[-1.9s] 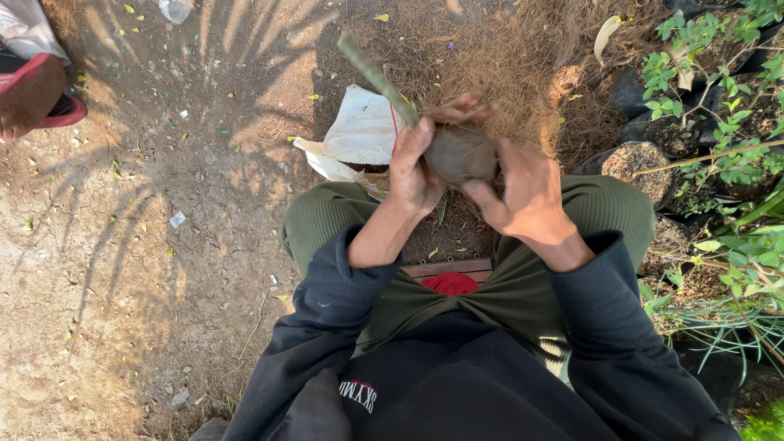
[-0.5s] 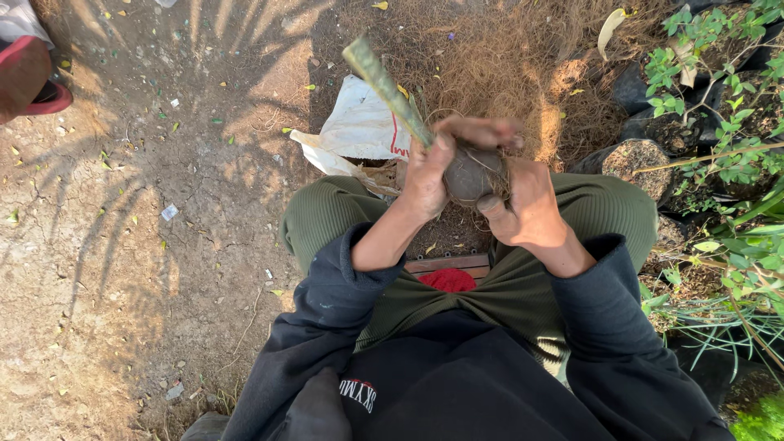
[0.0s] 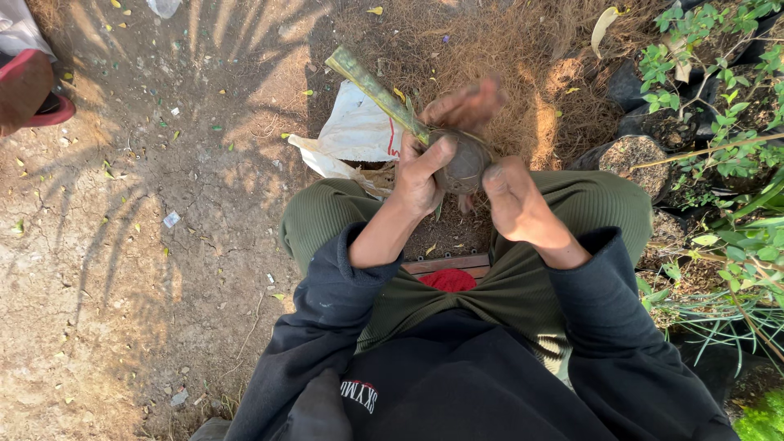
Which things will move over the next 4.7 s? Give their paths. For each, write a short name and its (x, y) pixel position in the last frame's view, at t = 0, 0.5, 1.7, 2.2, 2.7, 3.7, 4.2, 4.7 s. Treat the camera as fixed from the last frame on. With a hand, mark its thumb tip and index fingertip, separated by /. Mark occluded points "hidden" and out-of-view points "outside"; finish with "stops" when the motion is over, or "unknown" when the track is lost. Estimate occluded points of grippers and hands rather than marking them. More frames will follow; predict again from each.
soil ball with a snake plant leaf: (462, 163) (463, 169) (482, 189) (475, 189) (471, 177) (475, 177) (466, 174) (463, 176)
left hand: (446, 140)/(463, 97) (436, 135)/(470, 131) (461, 124)/(503, 126) (457, 128)/(499, 132) (452, 111)/(493, 114) (453, 121)/(489, 120) (448, 122)/(488, 119) (453, 125)/(492, 124)
right hand: (492, 178)/(464, 198) (521, 167)/(451, 166) (457, 188)/(467, 169) (450, 231)/(447, 171) (450, 211)/(458, 156) (445, 200)/(461, 158) (461, 171)/(459, 154) (452, 215)/(456, 157)

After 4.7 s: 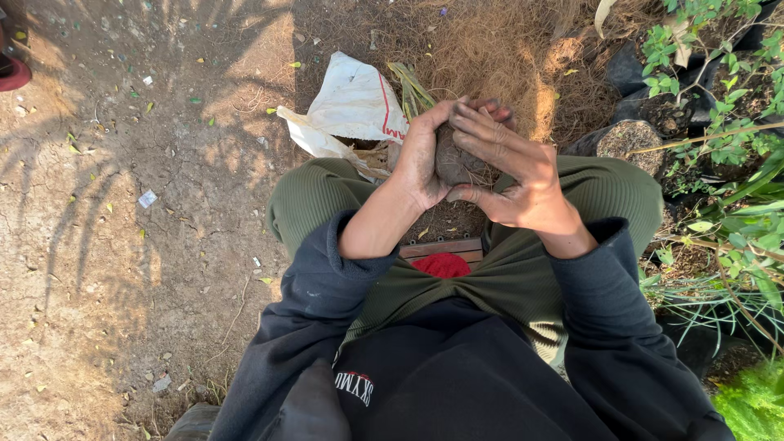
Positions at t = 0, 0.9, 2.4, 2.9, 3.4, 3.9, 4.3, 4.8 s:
soil ball with a snake plant leaf: (462, 157) (462, 160) (441, 152) (445, 155) (470, 181) (473, 168) (479, 165) (497, 126)
left hand: (452, 102)/(492, 102) (458, 106)/(489, 113) (443, 107)/(465, 110) (445, 104)/(466, 111) (479, 139)/(508, 136) (440, 127)/(404, 67) (474, 157)/(447, 90) (511, 171)/(482, 88)
right hand: (451, 197)/(457, 136) (467, 186)/(471, 163) (455, 168)/(480, 134) (449, 167)/(481, 139) (545, 145)/(554, 85) (463, 165)/(459, 138) (488, 131)/(473, 126) (536, 101)/(506, 84)

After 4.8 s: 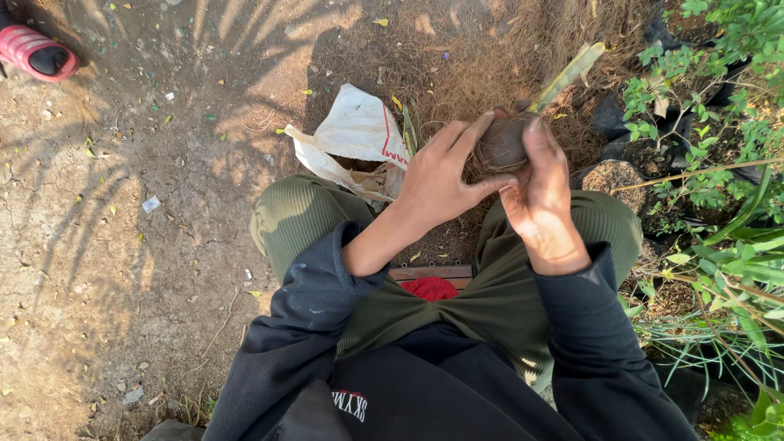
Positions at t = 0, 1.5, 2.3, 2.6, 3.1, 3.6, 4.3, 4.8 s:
soil ball with a snake plant leaf: (503, 143) (520, 166) (536, 154) (521, 165) (528, 164) (531, 160) (525, 159) (512, 152)
left hand: (514, 185)/(491, 109) (520, 198)/(517, 142) (522, 196)/(526, 144) (511, 195)/(505, 162) (511, 182)/(516, 156) (515, 219)/(522, 163) (499, 191)/(526, 156) (501, 186)/(504, 134)
right hand: (539, 123)/(512, 109) (536, 131)/(547, 123) (556, 110)/(557, 107) (527, 125)/(536, 117) (537, 124)/(546, 115) (542, 120)/(542, 114) (546, 122)/(539, 122) (542, 123)/(530, 114)

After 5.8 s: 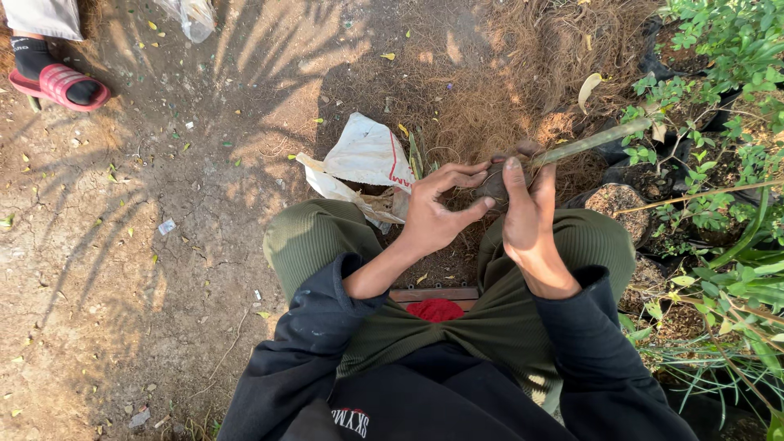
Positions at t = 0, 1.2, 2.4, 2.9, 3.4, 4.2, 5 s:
soil ball with a snake plant leaf: (499, 184) (512, 187) (509, 195) (509, 193) (504, 197) (521, 196) (533, 191)
left hand: (492, 203)/(481, 184) (493, 223)/(491, 172) (503, 223)/(503, 178) (489, 218)/(506, 195) (488, 224)/(507, 210) (496, 237)/(489, 184) (493, 212)/(472, 203)
right hand: (514, 163)/(521, 145) (531, 156)/(533, 141) (522, 163)/(520, 153) (543, 156)/(509, 156) (530, 159)/(497, 160) (547, 158)/(527, 152) (557, 173)/(553, 146)

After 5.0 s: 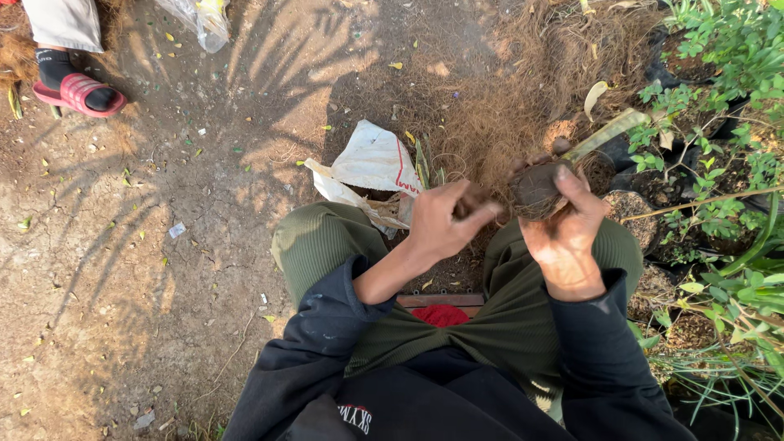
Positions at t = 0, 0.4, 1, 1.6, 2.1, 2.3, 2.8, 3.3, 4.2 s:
soil ball with a snake plant leaf: (539, 189) (511, 190) (525, 208) (532, 224) (525, 203) (526, 210) (530, 207) (534, 200) (528, 208)
left hand: (500, 210)/(478, 203) (489, 195)/(479, 207) (514, 222)/(487, 201) (506, 240)/(498, 222) (512, 235)/(491, 195) (515, 244)/(501, 197) (515, 244)/(505, 191) (517, 240)/(494, 186) (501, 217)/(495, 234)
right hand: (562, 170)/(558, 145) (516, 172)/(525, 143) (541, 169)/(542, 162) (556, 188)/(543, 171) (551, 165)/(542, 155) (556, 161)/(553, 166) (568, 163)/(559, 166) (580, 153)/(559, 153) (573, 173)/(550, 163)

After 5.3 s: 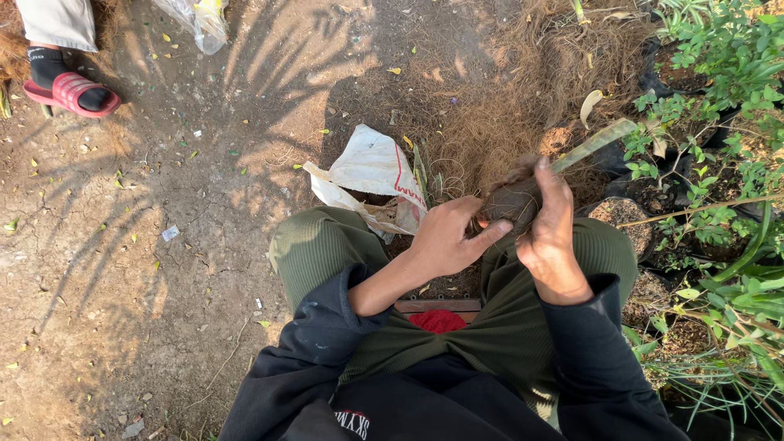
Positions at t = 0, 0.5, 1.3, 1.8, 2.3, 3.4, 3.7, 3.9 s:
left hand: (511, 226)/(487, 212) (515, 242)/(476, 205) (503, 223)/(487, 210) (513, 238)/(489, 207) (503, 235)/(492, 207) (496, 226)/(494, 214) (490, 217)/(486, 219) (504, 234)/(480, 203)
right hand: (548, 157)/(522, 160) (524, 158)/(514, 158) (537, 165)/(532, 157) (546, 168)/(523, 155) (538, 166)/(523, 143) (551, 167)/(545, 171) (542, 172)/(536, 152) (546, 160)/(537, 156)

